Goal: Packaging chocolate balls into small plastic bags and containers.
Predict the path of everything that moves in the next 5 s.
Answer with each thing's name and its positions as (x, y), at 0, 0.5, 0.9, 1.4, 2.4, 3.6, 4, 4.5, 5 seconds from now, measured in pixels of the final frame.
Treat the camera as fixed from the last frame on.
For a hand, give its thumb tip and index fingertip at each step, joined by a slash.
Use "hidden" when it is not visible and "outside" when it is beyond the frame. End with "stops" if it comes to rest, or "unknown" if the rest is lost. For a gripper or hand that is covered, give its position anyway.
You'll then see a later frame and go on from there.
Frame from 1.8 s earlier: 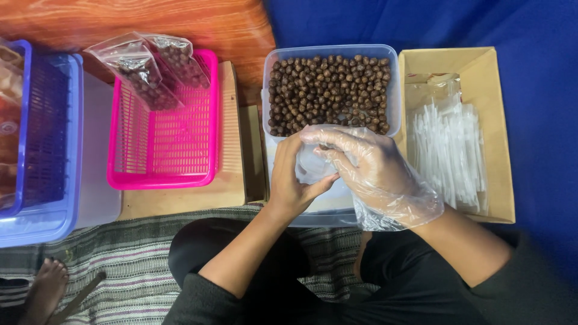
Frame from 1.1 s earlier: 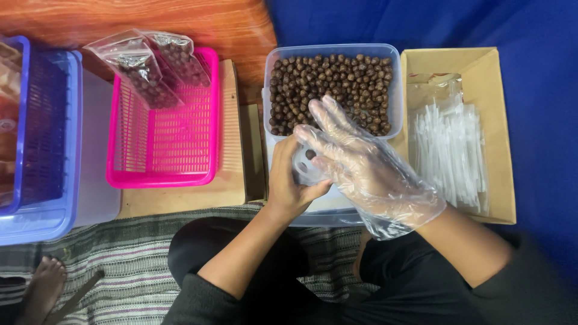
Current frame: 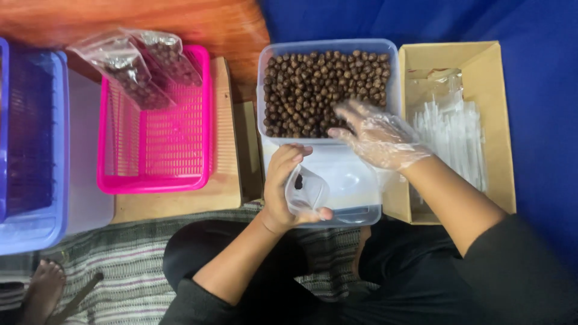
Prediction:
small clear plastic cup: (306, 190) (308, 186) (315, 169) (311, 164) (310, 167) (323, 212) (308, 194) (318, 177) (316, 174)
left hand: (336, 214)/(301, 156) (336, 211)/(300, 154) (340, 195)/(304, 140) (341, 184)/(302, 141) (334, 183)/(300, 142) (354, 238)/(308, 178) (345, 219)/(292, 162) (355, 204)/(306, 148) (348, 198)/(302, 147)
right hand: (328, 129)/(336, 108) (330, 129)/(326, 126) (344, 114)/(335, 100) (329, 151)/(320, 118) (331, 174)/(311, 145) (350, 139)/(344, 109) (331, 123)/(324, 99) (327, 129)/(317, 121) (334, 137)/(326, 125)

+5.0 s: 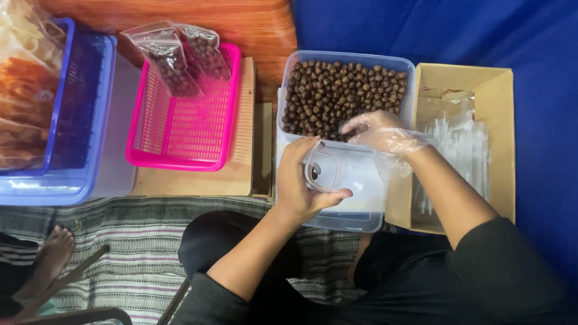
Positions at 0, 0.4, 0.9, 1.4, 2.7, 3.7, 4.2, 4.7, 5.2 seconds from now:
small clear plastic cup: (324, 169) (326, 168) (332, 161) (328, 170) (319, 182) (324, 176) (322, 165) (323, 169) (321, 170)
left hand: (351, 194)/(315, 144) (352, 191)/(318, 142) (357, 186)/(323, 137) (352, 194)/(321, 144) (346, 208)/(313, 155) (346, 200)/(314, 152) (345, 180)/(313, 140) (344, 186)/(313, 145) (344, 188)/(311, 145)
right hand: (345, 144)/(339, 132) (352, 121)/(347, 109) (356, 157)/(357, 142) (342, 174)/(338, 161) (335, 129)/(335, 128) (350, 118)/(348, 100) (351, 123)/(354, 102) (320, 172)/(318, 153) (325, 180)/(318, 158)

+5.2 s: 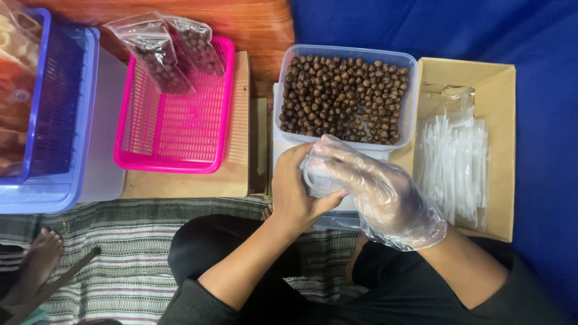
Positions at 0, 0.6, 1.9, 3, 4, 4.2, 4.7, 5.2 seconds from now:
small clear plastic cup: (322, 174) (318, 177) (321, 194) (319, 184) (318, 189) (318, 192) (320, 198) (320, 199)
left hand: (347, 193)/(312, 148) (341, 203)/(308, 151) (348, 221)/(311, 162) (346, 207)/(310, 152) (337, 221)/(309, 162) (335, 224)/(309, 162) (348, 225)/(309, 164) (348, 226)/(309, 165)
right hand: (329, 187)/(322, 165) (337, 193)/(320, 173) (343, 130)/(346, 133) (349, 139)/(338, 127) (337, 211)/(327, 192) (332, 214)/(325, 192) (362, 126)/(360, 112) (343, 128)/(344, 132)

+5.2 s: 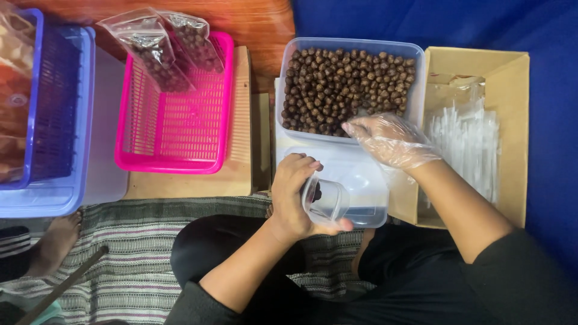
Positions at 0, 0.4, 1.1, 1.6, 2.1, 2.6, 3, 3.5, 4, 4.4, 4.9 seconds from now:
small clear plastic cup: (326, 200) (325, 198) (328, 195) (329, 194) (327, 194) (327, 185) (325, 180) (327, 193) (326, 195) (326, 194) (326, 186)
left hand: (356, 227)/(314, 165) (355, 225)/(315, 163) (355, 223)/(317, 162) (355, 222)/(318, 162) (355, 223)/(317, 160) (355, 212)/(316, 153) (352, 208)/(316, 149) (355, 224)/(319, 159) (354, 228)/(317, 162) (354, 226)/(318, 162) (354, 215)/(317, 153)
right hand: (348, 124)/(350, 128) (351, 132)/(350, 130) (338, 131)/(335, 128) (336, 146)/(338, 130) (347, 140)/(344, 133) (349, 121)/(342, 103) (335, 196)/(341, 178) (353, 135)/(343, 118) (339, 122)/(333, 114) (347, 132)/(338, 120) (349, 109)/(346, 90)

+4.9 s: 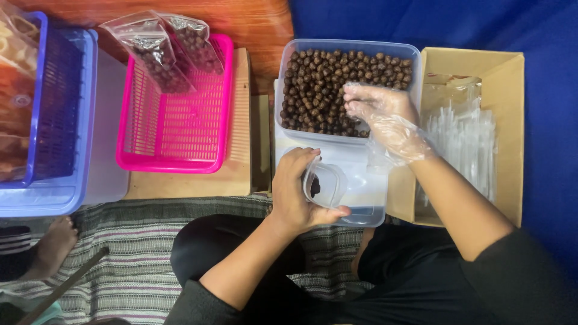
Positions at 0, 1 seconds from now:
right hand: (347, 109)/(344, 90) (327, 196)/(324, 174)

